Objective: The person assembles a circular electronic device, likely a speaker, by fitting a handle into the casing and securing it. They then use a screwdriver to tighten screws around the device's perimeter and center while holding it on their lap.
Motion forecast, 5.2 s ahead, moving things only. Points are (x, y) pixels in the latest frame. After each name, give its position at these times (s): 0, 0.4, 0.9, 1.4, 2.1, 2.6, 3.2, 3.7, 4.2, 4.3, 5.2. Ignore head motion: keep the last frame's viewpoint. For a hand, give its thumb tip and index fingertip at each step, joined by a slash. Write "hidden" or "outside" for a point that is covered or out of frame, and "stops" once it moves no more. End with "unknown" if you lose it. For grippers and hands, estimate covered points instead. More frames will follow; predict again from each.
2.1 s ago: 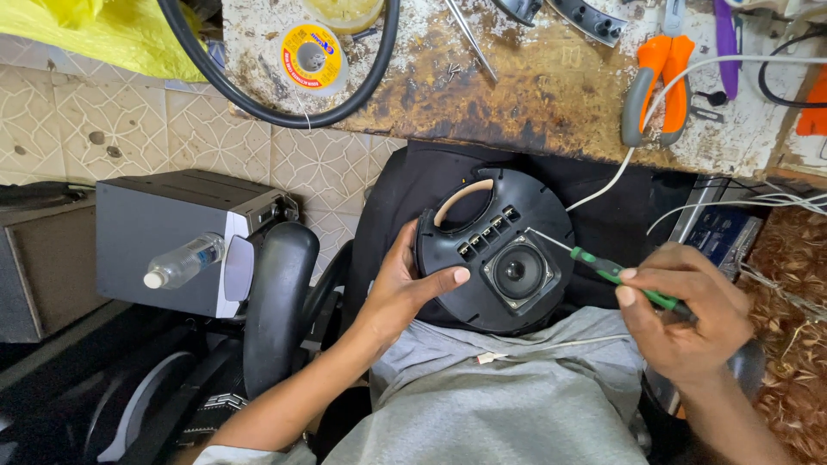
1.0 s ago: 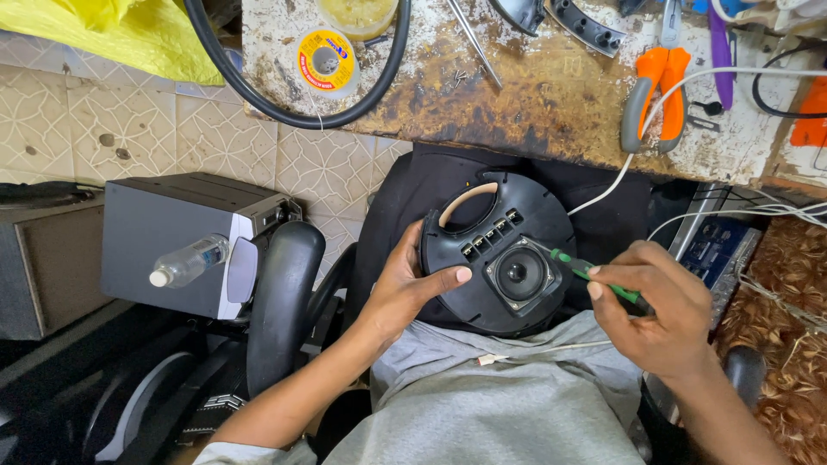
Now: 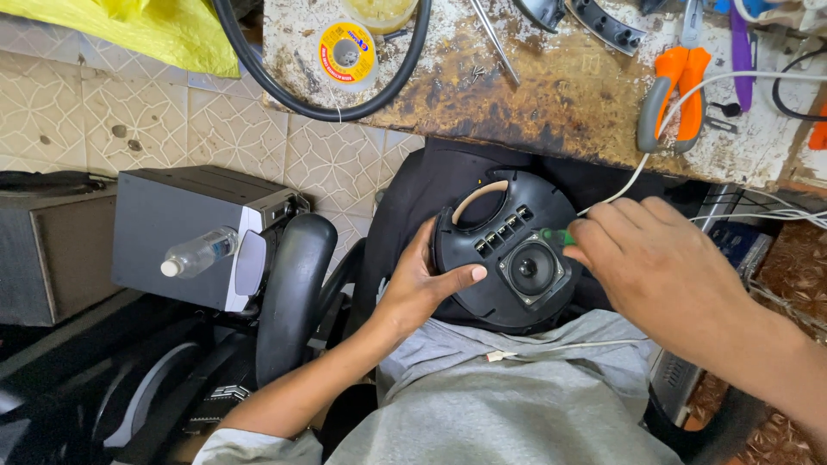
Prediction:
round black speaker casing: (509, 249) (506, 252) (507, 252) (506, 253) (507, 254) (505, 254) (506, 256) (537, 281) (625, 320) (623, 320) (619, 316)
green-handled screwdriver: (563, 238) (563, 239) (559, 239) (566, 240) (565, 238) (563, 242) (571, 237) (650, 243) (658, 210) (655, 209) (631, 205)
left hand: (484, 267)/(467, 213) (482, 270)/(465, 217) (482, 271)/(464, 217) (481, 271)/(465, 217) (481, 273)/(465, 217) (480, 272)/(465, 216) (481, 273)/(464, 217) (515, 319)/(482, 231) (591, 414)/(632, 388) (586, 406)/(623, 390) (565, 380)/(620, 382)
right hand: (565, 251)/(588, 249) (556, 249)/(606, 259) (567, 254)/(577, 235) (565, 251)/(585, 244) (559, 253)/(599, 253) (550, 261)/(598, 258) (559, 250)/(619, 260) (669, 260)/(672, 243) (664, 259)/(668, 241) (665, 258)/(666, 242) (602, 231)/(590, 219)

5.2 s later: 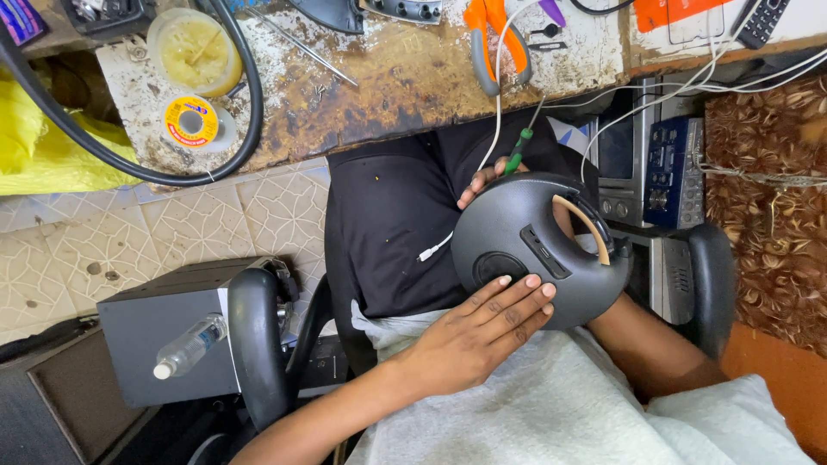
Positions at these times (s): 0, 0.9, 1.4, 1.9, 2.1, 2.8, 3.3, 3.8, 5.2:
round black speaker casing: (540, 251) (507, 238) (495, 229) (494, 231) (494, 231) (494, 232) (495, 237) (500, 257) (503, 262)
green-handled screwdriver: (518, 151) (587, 147) (573, 154) (579, 162) (578, 163) (570, 158) (572, 166) (559, 217) (582, 236)
left hand: (507, 326)/(551, 308) (464, 229)/(444, 199) (450, 212)/(440, 198) (447, 213)/(439, 203) (446, 213)/(436, 205) (420, 204)/(433, 208) (418, 212)/(434, 215) (431, 253)/(435, 226) (510, 259)/(508, 234)
right hand: (505, 183)/(492, 177) (601, 164)/(554, 153) (550, 197)/(540, 176) (549, 188)/(548, 178) (548, 186)/(546, 179) (544, 192)/(540, 183) (544, 193)/(542, 189) (519, 253)/(522, 190) (516, 261)/(523, 223)

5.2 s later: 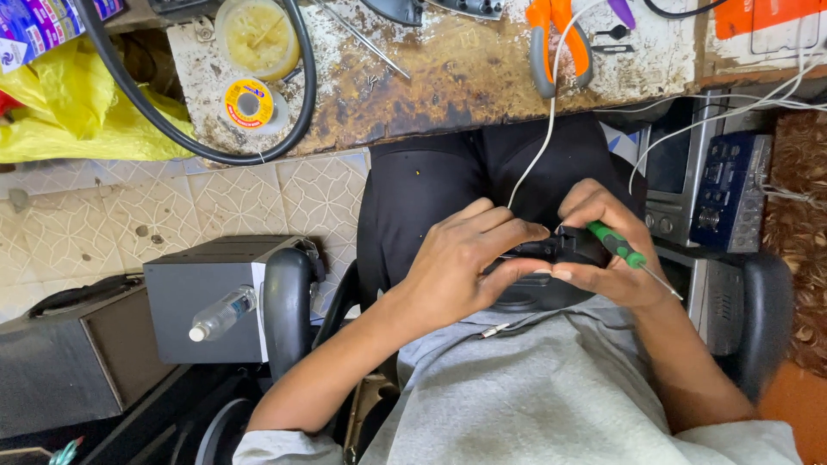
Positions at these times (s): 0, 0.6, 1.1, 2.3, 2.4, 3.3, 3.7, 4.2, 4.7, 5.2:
round black speaker casing: (536, 267) (516, 286) (503, 285) (535, 256) (534, 251) (544, 224) (544, 224) (507, 230) (480, 243) (467, 230)
green-handled screwdriver: (624, 249) (613, 343) (610, 363) (651, 271) (655, 258) (653, 177) (654, 178) (553, 343) (496, 371) (517, 313)
left hand: (544, 265)/(545, 239) (550, 319)/(534, 319) (532, 317)/(518, 329) (521, 266)/(537, 225) (517, 254)/(528, 208) (492, 167)/(496, 178) (490, 170)/(497, 180) (429, 184)/(425, 167) (428, 267)/(429, 233) (406, 210)/(413, 201)
right hand: (550, 267)/(561, 229) (557, 357)/(558, 294) (546, 339)/(553, 305) (582, 258)/(587, 230) (590, 246)/(597, 223) (605, 180)/(599, 186) (603, 181)/(601, 181) (510, 293)/(532, 272) (463, 325)/(472, 316) (488, 280)/(503, 265)

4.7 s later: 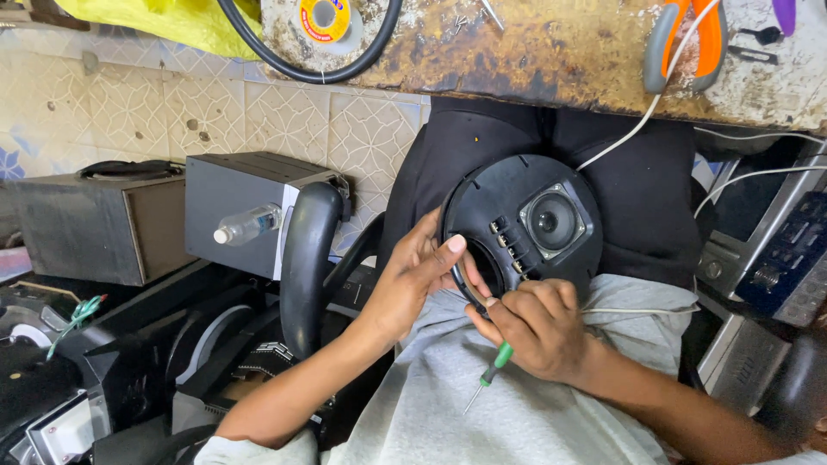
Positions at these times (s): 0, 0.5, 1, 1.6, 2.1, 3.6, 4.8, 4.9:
round black speaker casing: (522, 232) (511, 214) (505, 200) (489, 198) (483, 202) (479, 209) (493, 207) (500, 208)
green-handled screwdriver: (496, 363) (535, 314) (611, 226) (527, 198) (512, 204) (514, 194) (595, 160) (629, 103)
left hand: (461, 242)/(471, 206) (455, 175)/(464, 168) (466, 149)/(465, 161) (457, 152)/(460, 157) (448, 151)/(458, 161) (444, 152)/(455, 165) (447, 141)/(456, 169) (455, 142)/(473, 159)
right hand: (476, 309)/(489, 303) (516, 271)/(537, 262) (657, 268)/(657, 240) (543, 211)/(546, 210) (512, 226)/(534, 207) (509, 219)/(559, 213) (581, 158)/(610, 147) (623, 97)/(658, 95)

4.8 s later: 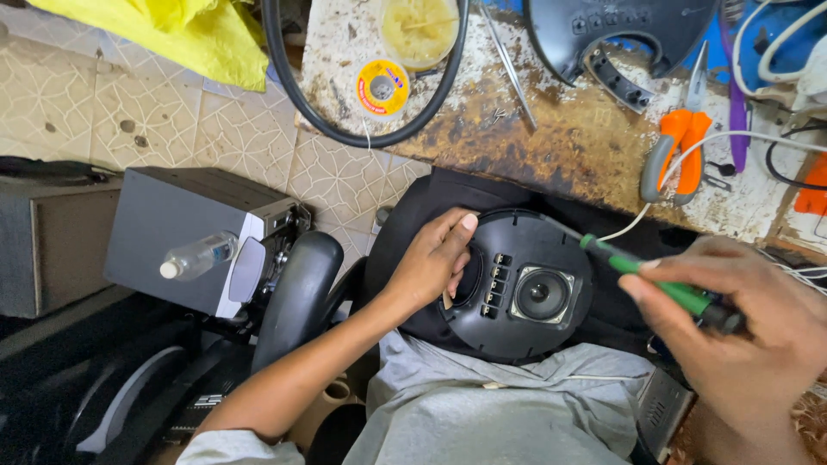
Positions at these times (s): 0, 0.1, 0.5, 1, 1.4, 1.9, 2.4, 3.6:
round black speaker casing: (514, 285) (518, 286) (525, 275) stops
green-handled screwdriver: (640, 271) (667, 225) (594, 154) (575, 147) (591, 157) (581, 265) (573, 271) (560, 263)
left hand: (476, 219)/(477, 243) (481, 219)/(491, 234) (488, 216)/(485, 225) (488, 215)/(473, 216) (471, 205)/(465, 197) (504, 245)/(495, 201) (487, 236)/(492, 220) (484, 234)/(484, 219)
right hand: (624, 266)/(656, 263) (662, 220)/(693, 225) (620, 161)/(615, 156) (580, 157)/(586, 144) (609, 176)/(613, 166) (609, 275)/(608, 263) (605, 281)/(604, 267) (577, 269)/(584, 257)

